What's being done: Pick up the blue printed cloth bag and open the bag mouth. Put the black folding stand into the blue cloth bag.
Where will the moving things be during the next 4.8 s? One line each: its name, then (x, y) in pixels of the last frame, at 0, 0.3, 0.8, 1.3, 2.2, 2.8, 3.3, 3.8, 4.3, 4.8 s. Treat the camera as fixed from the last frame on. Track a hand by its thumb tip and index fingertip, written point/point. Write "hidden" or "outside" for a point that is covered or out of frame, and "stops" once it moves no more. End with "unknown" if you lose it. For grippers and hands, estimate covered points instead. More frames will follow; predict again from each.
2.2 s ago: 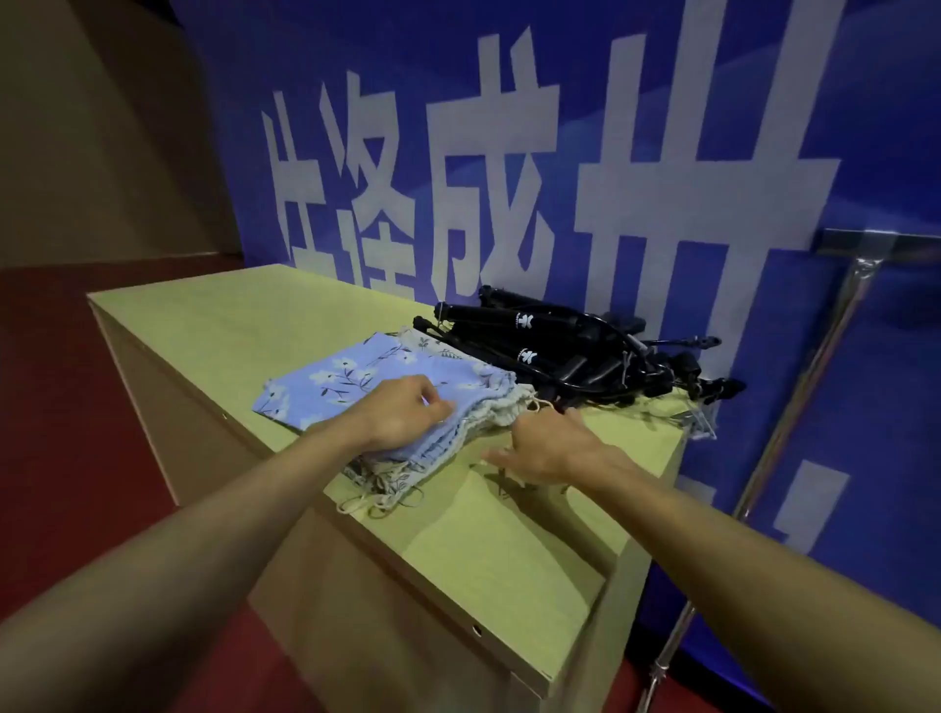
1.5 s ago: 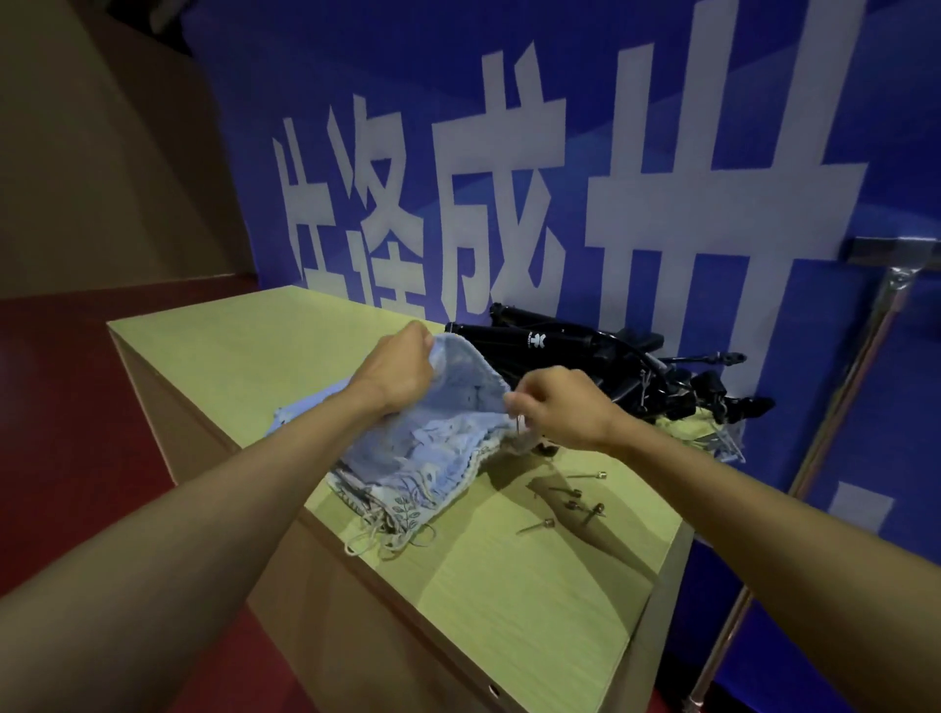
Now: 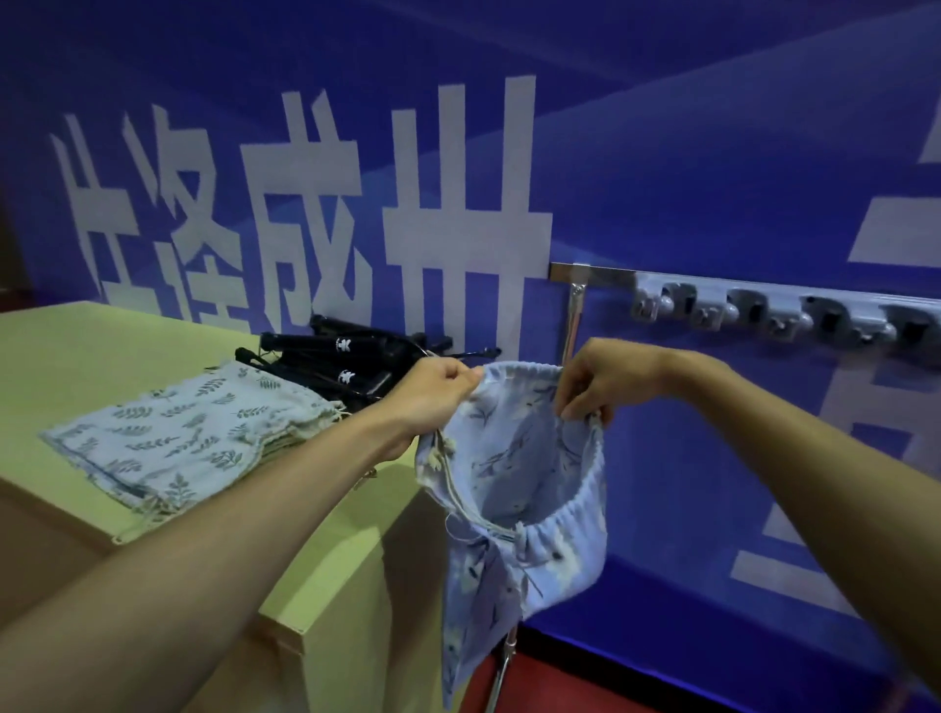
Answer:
blue floral drawstring bag: (512, 522) (451, 521) (419, 504) (426, 485) (440, 491) (442, 510) (471, 499) (484, 486) (476, 488) (509, 464)
black folding stand (pump-like): (346, 345) (346, 345) (346, 345) (339, 346) (424, 226) (475, 228) (541, 301) (607, 413) (601, 438) (642, 436)
left hand: (483, 366)/(472, 396) (430, 376)/(416, 395) (368, 376)/(363, 397) (373, 381)/(365, 395) (409, 356)/(400, 379) (429, 374)/(424, 390) (469, 361)/(476, 375) (466, 329)/(473, 348) (525, 354)/(516, 371) (475, 350)/(470, 364)
right hand: (565, 417)/(561, 418) (475, 379)/(510, 387) (385, 344)/(405, 356) (365, 354)/(382, 345) (460, 294)/(470, 298) (503, 300)/(517, 297) (570, 386)/(587, 374) (671, 486)/(687, 462) (664, 484)/(684, 458) (705, 480)/(728, 465)

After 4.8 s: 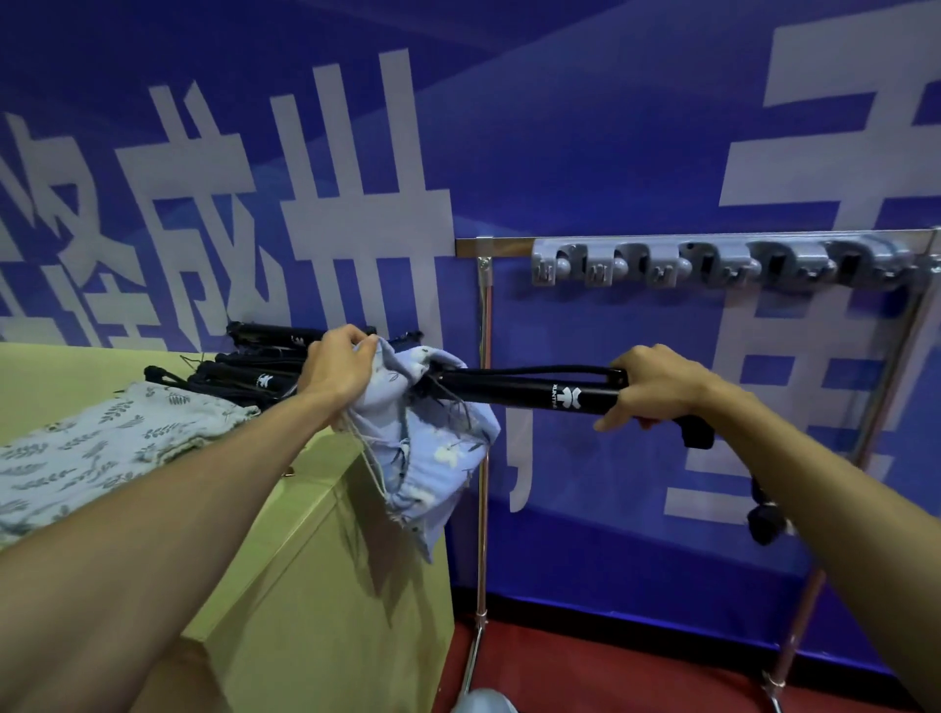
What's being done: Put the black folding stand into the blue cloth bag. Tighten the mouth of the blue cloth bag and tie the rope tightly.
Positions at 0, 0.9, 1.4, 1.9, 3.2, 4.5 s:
blue floral drawstring bag: (422, 441) (418, 456) (436, 480) (426, 514) (475, 552) (439, 518)
black folding stand (pump-like): (537, 394) (527, 404) (519, 410) (494, 406) (440, 371) (434, 396)
left hand: (372, 333)/(371, 348) (377, 360)/(380, 377) (496, 293)/(506, 319) (487, 361)/(505, 367) (462, 405)/(458, 406) (448, 355)/(464, 392)
right hand: (598, 426)/(617, 408) (585, 417)/(600, 391) (545, 447)/(529, 415) (511, 428)/(494, 390) (464, 446)/(476, 455) (425, 398)/(466, 395)

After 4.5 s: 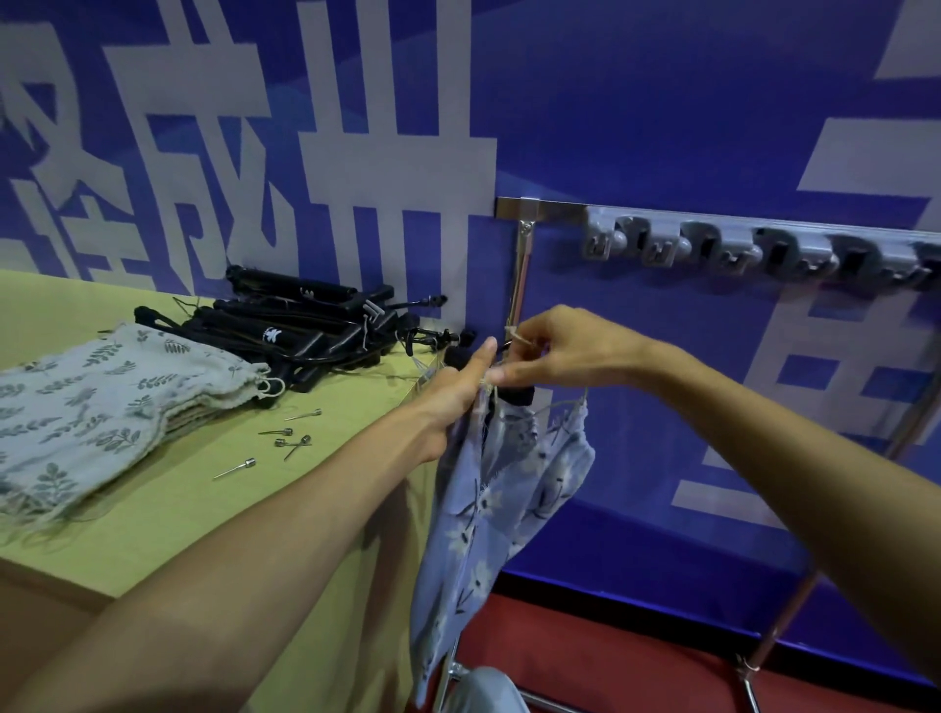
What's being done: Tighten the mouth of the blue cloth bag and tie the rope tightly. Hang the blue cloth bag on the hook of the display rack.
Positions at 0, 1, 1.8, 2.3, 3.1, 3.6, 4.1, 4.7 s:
blue floral drawstring bag: (482, 507) (469, 521) (508, 543) (531, 517) (570, 478) (564, 462) (583, 496) (583, 496)
black folding stand (pump-like): (493, 375) (494, 395) (564, 399) (585, 377) (543, 369) (541, 362) (548, 381) (548, 381)
white leaf-print drawstring bag: (103, 409) (103, 409) (103, 409) (103, 409) (103, 409) (103, 409) (103, 409) outside
left hand: (503, 329)/(505, 370) (501, 334)/(495, 382) (544, 374)/(551, 388) (592, 345)/(597, 335) (583, 230)/(590, 244) (579, 259)/(587, 270) (442, 275)/(451, 266) (161, 385)/(162, 381)
right hand: (483, 376)/(523, 375) (493, 276)/(517, 311) (534, 214)/(545, 238) (600, 160)/(606, 193) (613, 210)/(614, 222) (619, 242)/(615, 259) (527, 254)/(524, 253) (300, 396)/(307, 389)

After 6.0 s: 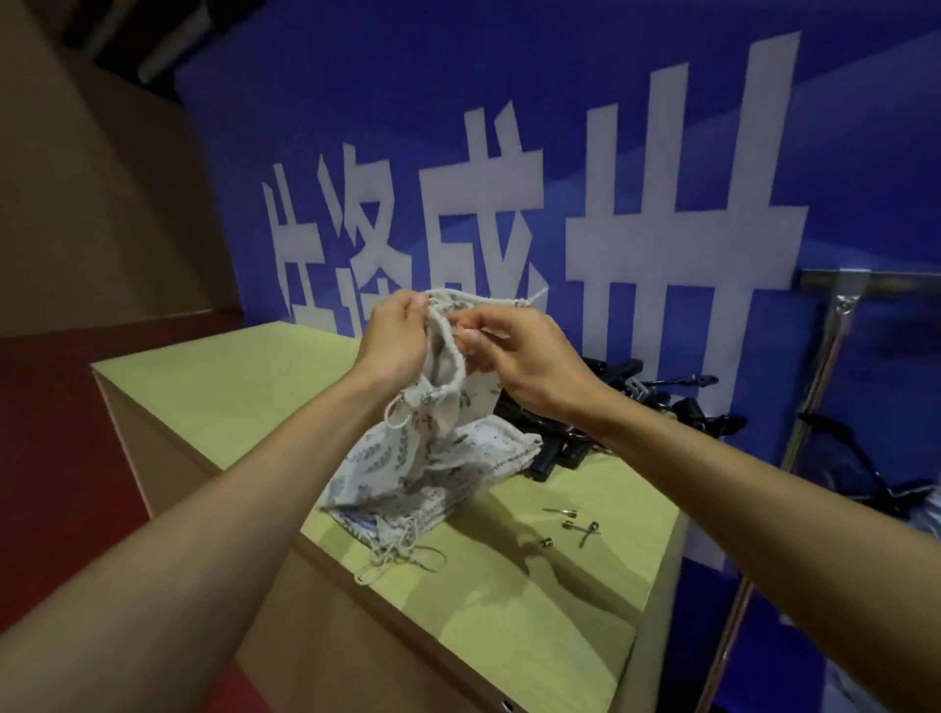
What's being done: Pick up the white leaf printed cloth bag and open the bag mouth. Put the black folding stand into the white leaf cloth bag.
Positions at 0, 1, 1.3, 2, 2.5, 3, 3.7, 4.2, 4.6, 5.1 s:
white leaf-print drawstring bag: (419, 412) outside outside (797, 645) (645, 595) (644, 604) (661, 576) (659, 573) (678, 561) (676, 550)
black folding stand (pump-like): (532, 403) (532, 403) (532, 403) (532, 403) (532, 403) (521, 401) (519, 331) (581, 199) (730, 120) (799, 90)
left hand: (420, 290)/(438, 311) outside outside (782, 463)/(798, 491) (597, 469)/(601, 484) (589, 460)/(594, 479) (623, 439)/(628, 465) (619, 421)/(630, 452) (657, 396)/(653, 421) (652, 395)/(655, 433)
right hand: (457, 335)/(446, 347) outside outside (889, 442)/(911, 464) (635, 410)/(630, 412) (527, 428)/(539, 424) (562, 348)/(573, 352) (615, 287)/(628, 252) (673, 208)/(699, 207) (724, 203)/(763, 177)

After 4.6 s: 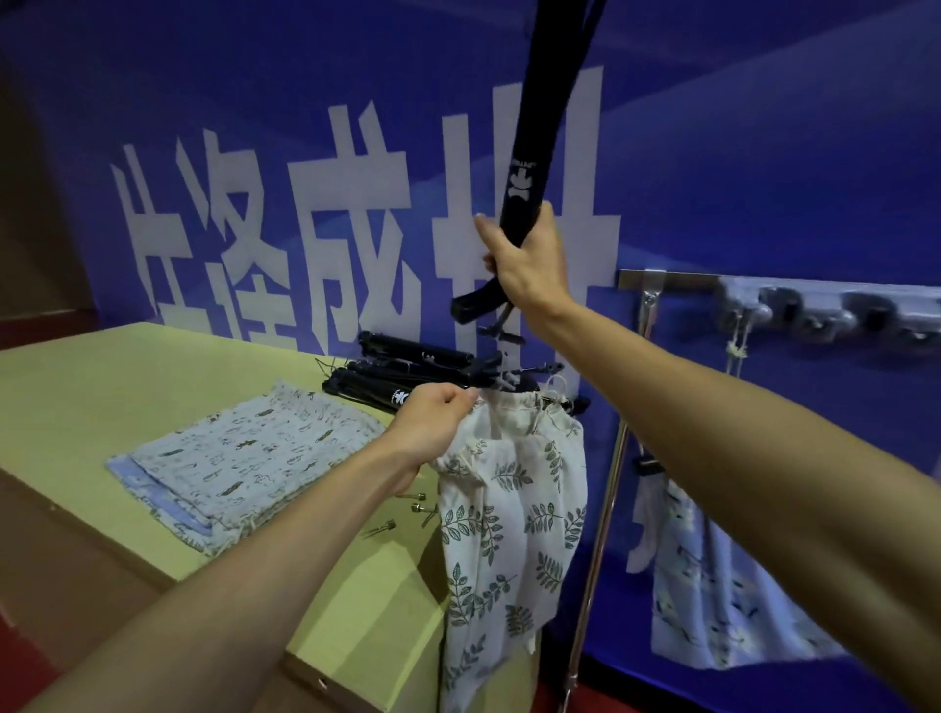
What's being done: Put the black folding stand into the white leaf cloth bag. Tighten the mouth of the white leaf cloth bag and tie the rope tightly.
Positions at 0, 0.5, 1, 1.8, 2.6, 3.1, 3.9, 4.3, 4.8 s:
white leaf-print drawstring bag: (507, 529) (507, 520) (571, 512) (632, 522) (749, 568) (740, 593) (681, 611) (632, 596) (662, 601)
black folding stand (pump-like): (532, 140) (578, 119) (694, 223) (791, 409) (788, 423) (787, 433) (650, 407) (605, 417) (603, 410)
left hand: (478, 383)/(476, 406) (476, 382)/(480, 417) (551, 365)/(559, 391) (595, 365)/(622, 369) (766, 368)/(769, 379) (772, 419)/(790, 445) (683, 439)/(667, 435) (639, 435)/(620, 431) (647, 420)/(600, 434)
right hand: (480, 215)/(505, 215) (519, 212)/(548, 191) (674, 314)/(707, 294) (897, 469)/(881, 429) (829, 494)/(797, 430) (807, 469)/(782, 405) (749, 445)/(765, 467) (711, 459)/(702, 463) (659, 467)/(684, 473)

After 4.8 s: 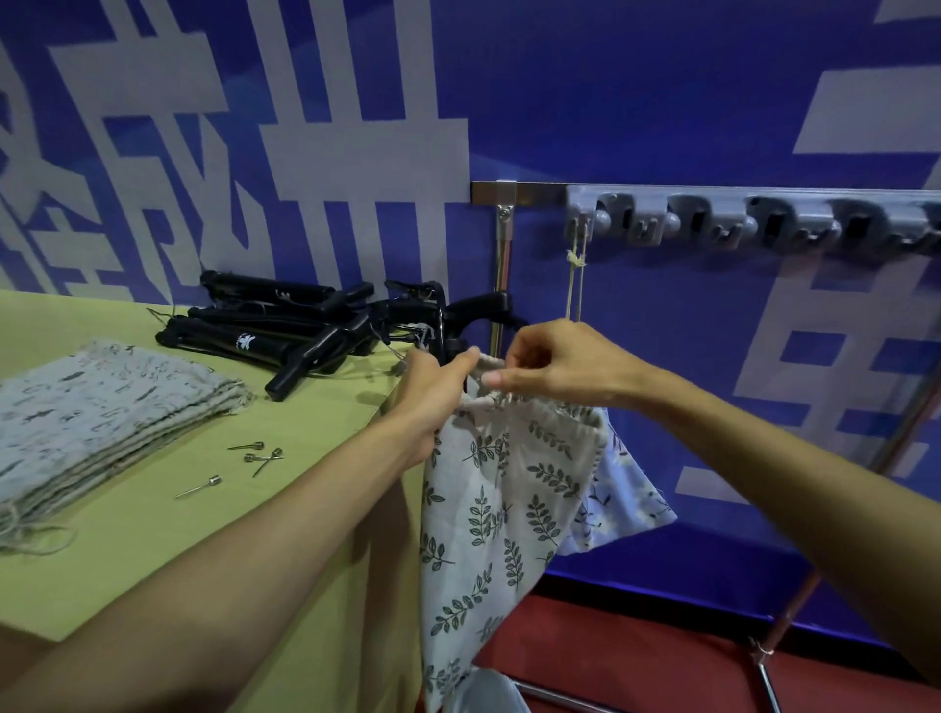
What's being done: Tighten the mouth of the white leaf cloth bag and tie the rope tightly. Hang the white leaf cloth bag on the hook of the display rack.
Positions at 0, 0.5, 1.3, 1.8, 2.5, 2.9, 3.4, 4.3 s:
white leaf-print drawstring bag: (497, 507) (501, 484) (567, 490) (580, 474) (668, 459) (628, 429) stops
black folding stand (pump-like): (445, 331) (448, 336) (427, 372) (473, 339) (599, 357) (561, 357) (570, 362) (570, 362)
white cartoon-print drawstring bag: (96, 416) (96, 416) (96, 416) (96, 416) (96, 416) (96, 416) (96, 416) outside
left hand: (480, 335)/(446, 356) (485, 367)/(452, 375) (550, 317)/(548, 318) (582, 332)/(587, 342) (661, 228)/(669, 251) (630, 234)/(639, 256) (593, 278)/(605, 286) (131, 414)/(144, 416)
right hand: (480, 380)/(510, 384) (507, 326)/(515, 337) (533, 269)/(520, 245) (646, 173)/(654, 140) (696, 188)/(691, 182) (666, 212)/(660, 204) (683, 227)/(664, 226) (244, 418)/(262, 423)

